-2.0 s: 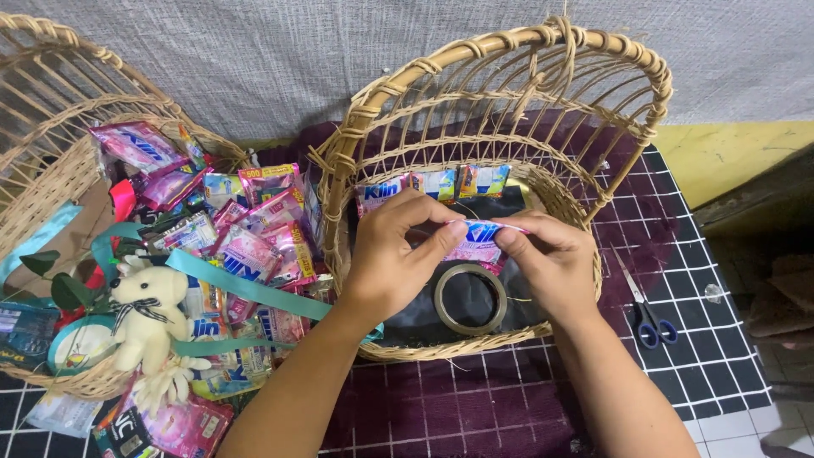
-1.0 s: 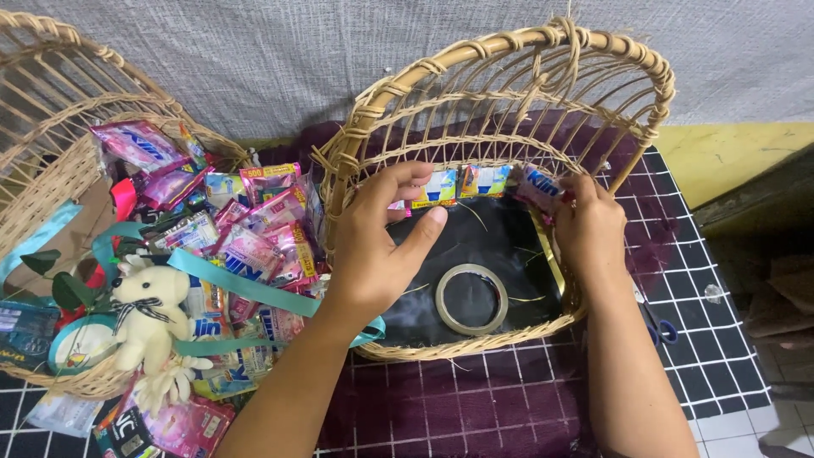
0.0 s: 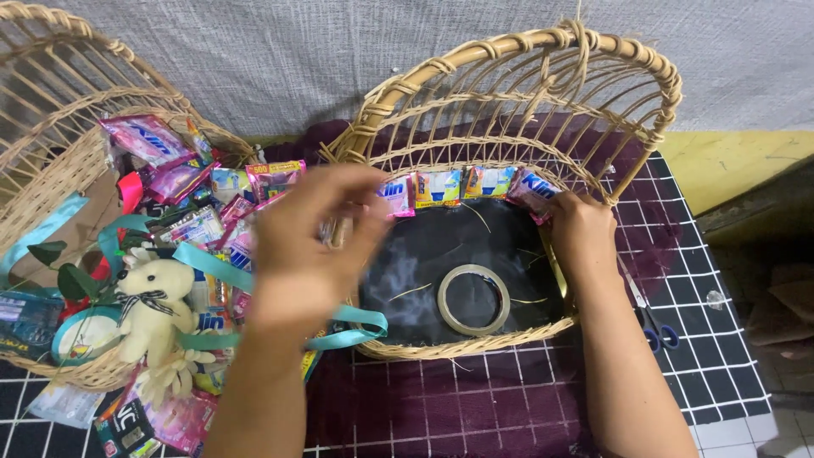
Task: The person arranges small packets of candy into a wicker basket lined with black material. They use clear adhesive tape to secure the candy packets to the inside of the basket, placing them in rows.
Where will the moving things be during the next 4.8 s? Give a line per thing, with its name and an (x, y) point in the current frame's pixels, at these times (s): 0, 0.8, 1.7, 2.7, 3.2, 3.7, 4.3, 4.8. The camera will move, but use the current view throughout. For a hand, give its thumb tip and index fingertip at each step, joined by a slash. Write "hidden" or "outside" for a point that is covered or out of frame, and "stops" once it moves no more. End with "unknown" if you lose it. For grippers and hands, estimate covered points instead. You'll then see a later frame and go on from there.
pink Klin packet with yellow strip: (295, 251) (294, 250) (172, 167) (420, 291) (474, 250) (474, 234) stops
purple Klin packet: hidden hidden (243, 173) (272, 208) stops
left hand: (387, 214)/(382, 176) (290, 242)/(277, 223) (148, 148)/(155, 143) (437, 253)/(428, 246) (454, 276)/(452, 193) (455, 262)/(441, 162) (453, 264)/(475, 184) (453, 236)/(452, 227)
right hand: (557, 208)/(555, 204) (546, 209)/(549, 205) (540, 204)/(547, 196) (479, 309)/(464, 252) (512, 255)/(518, 229) (495, 266)/(538, 219) (496, 261)/(504, 233) (478, 264)/(493, 221)

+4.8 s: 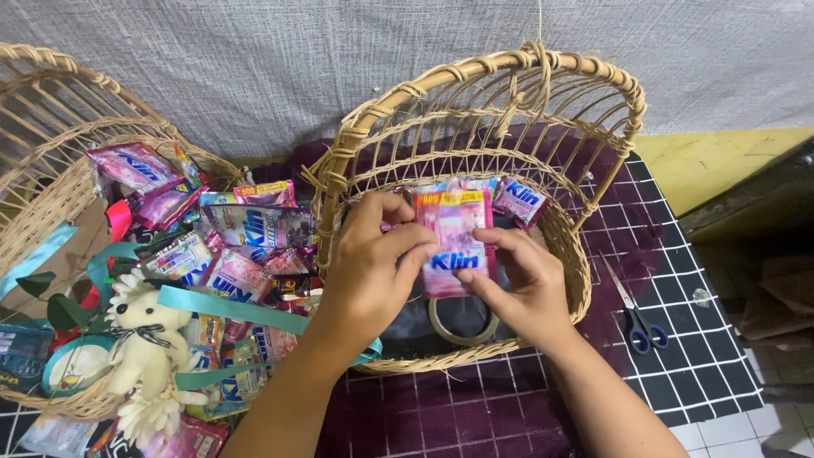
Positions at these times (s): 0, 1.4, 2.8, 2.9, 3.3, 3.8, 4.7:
pink Klin packet with yellow strip: (455, 242) (456, 249) (466, 268) (469, 268) (465, 270) (465, 263) (456, 243)
left hand: (434, 251)/(431, 242) (451, 256)/(452, 216) (457, 288)/(458, 237) (464, 292)/(461, 237) (459, 264)/(453, 251) (463, 275)/(456, 228) (458, 269)/(445, 216)
right hand: (461, 275)/(474, 233) (477, 259)/(481, 252) (494, 251)/(489, 241) (496, 245)/(491, 238) (497, 238)/(492, 239) (500, 234)/(490, 230) (469, 276)/(466, 276)

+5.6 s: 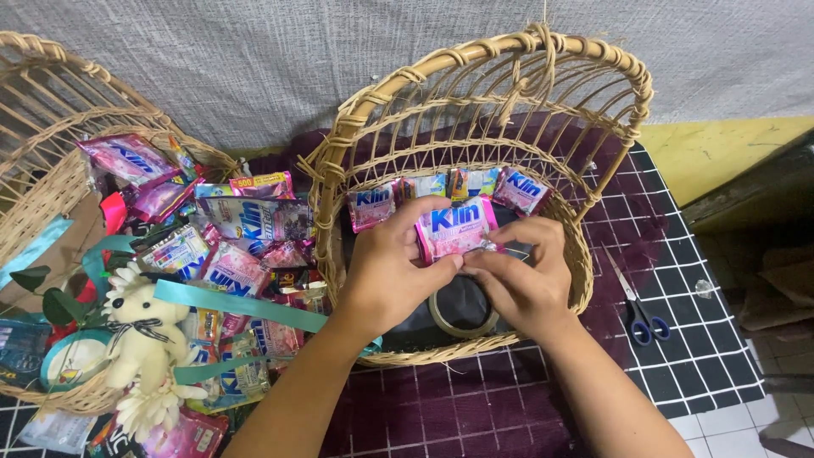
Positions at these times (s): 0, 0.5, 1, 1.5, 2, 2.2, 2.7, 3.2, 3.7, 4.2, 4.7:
pink Klin packet with yellow strip: (458, 230) (467, 238) (468, 240) (467, 243) (460, 245) (466, 249) (462, 250) (457, 234) (455, 236) (454, 224) (487, 227)
left hand: (463, 266)/(449, 201) (460, 270)/(461, 201) (460, 274)/(461, 207) (460, 275)/(463, 209) (457, 253)/(454, 213) (454, 243)/(460, 229) (443, 230)/(457, 224) (459, 242)/(449, 200) (439, 249)/(427, 186) (457, 243)/(443, 207) (441, 236)/(454, 212)
right hand: (467, 260)/(469, 256) (465, 266)/(502, 211) (470, 268)/(487, 214) (467, 266)/(494, 209) (485, 246)/(483, 221) (489, 235)/(485, 225) (493, 225)/(480, 216) (484, 235)/(484, 227) (485, 235)/(485, 229) (464, 256)/(480, 220) (474, 241)/(489, 207)

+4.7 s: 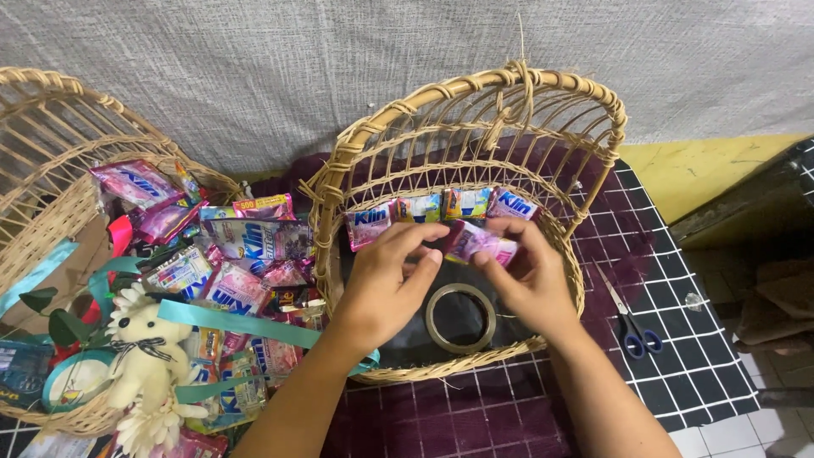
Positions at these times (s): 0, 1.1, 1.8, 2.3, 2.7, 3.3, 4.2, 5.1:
pink Klin packet with yellow strip: (481, 244) (520, 230) (516, 227) (516, 224) (513, 226) (515, 226) (522, 228) (522, 228)
purple Klin packet: (256, 240) (256, 240) (256, 240) (256, 240) (256, 240) (239, 214) (410, 263) (411, 246)
left hand: (436, 254)/(448, 231) (416, 250)/(424, 223) (425, 257)/(428, 226) (413, 279)/(417, 243) (226, 244)/(204, 203) (215, 226)/(220, 203) (391, 276)/(391, 244) (418, 266)/(389, 216)
right hand: (469, 258)/(483, 226) (525, 247)/(529, 228) (530, 232)/(535, 228) (529, 234)/(534, 226) (528, 234)/(530, 225) (517, 230)/(526, 223) (456, 280)/(440, 250) (450, 289)/(444, 240)

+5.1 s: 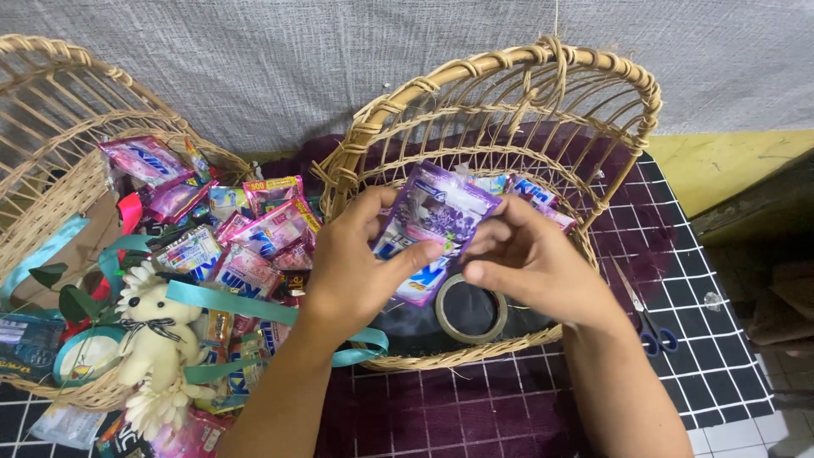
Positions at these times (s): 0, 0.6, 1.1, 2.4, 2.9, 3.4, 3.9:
purple Klin packet: (430, 232) (447, 224) (451, 224) (450, 239) (440, 230) (442, 242) (444, 255)
left hand: (437, 252)/(408, 200) (436, 262)/(397, 170) (430, 260)/(439, 212) (451, 259)/(430, 199) (438, 258)/(417, 193) (431, 230)/(444, 236) (447, 258)/(447, 237)
right hand: (469, 277)/(465, 227) (481, 251)/(507, 206) (488, 247)/(483, 211) (471, 257)/(468, 218) (474, 249)/(477, 217) (466, 261)/(465, 245) (471, 254)/(471, 235)

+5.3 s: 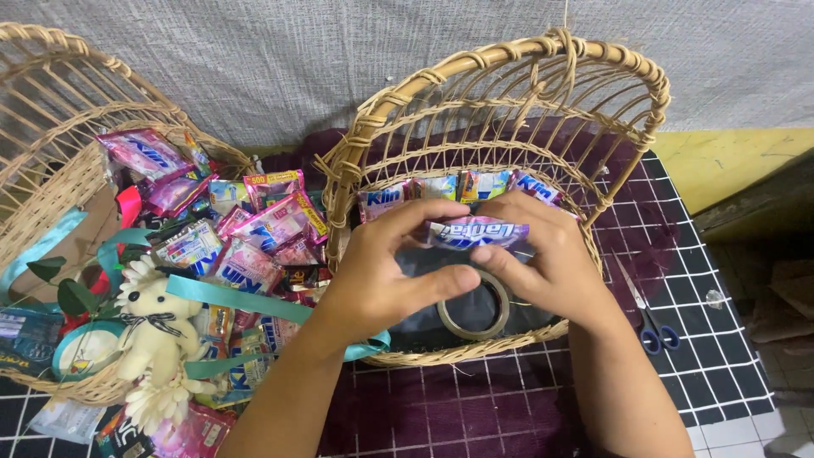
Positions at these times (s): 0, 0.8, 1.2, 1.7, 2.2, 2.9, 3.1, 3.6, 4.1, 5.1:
purple Klin packet: (476, 233) (460, 231) (500, 193) (486, 199) (489, 198) (490, 199) (489, 196) (489, 196) (489, 196) hidden
pink Klin packet with yellow strip: (279, 225) (279, 225) (279, 225) (279, 225) (279, 225) (279, 225) (279, 225) (279, 222) (270, 214) (455, 233)
left hand: (473, 285)/(466, 216) (450, 234)/(445, 211) (449, 240)/(423, 176) (420, 241)/(398, 190) (373, 234)/(353, 187) (251, 216)/(229, 188) (266, 225)/(254, 209) (266, 232)/(253, 210) (256, 210)/(251, 215) (455, 279)/(419, 204)
right hand: (471, 256)/(476, 231) (489, 241)/(485, 211) (536, 196)/(530, 176) (516, 208)/(508, 193) (523, 205)/(518, 186) (520, 201)/(517, 182) (520, 195)/(511, 191) (521, 200)/(512, 190) (521, 200)/(514, 192) (485, 262)/(512, 236)

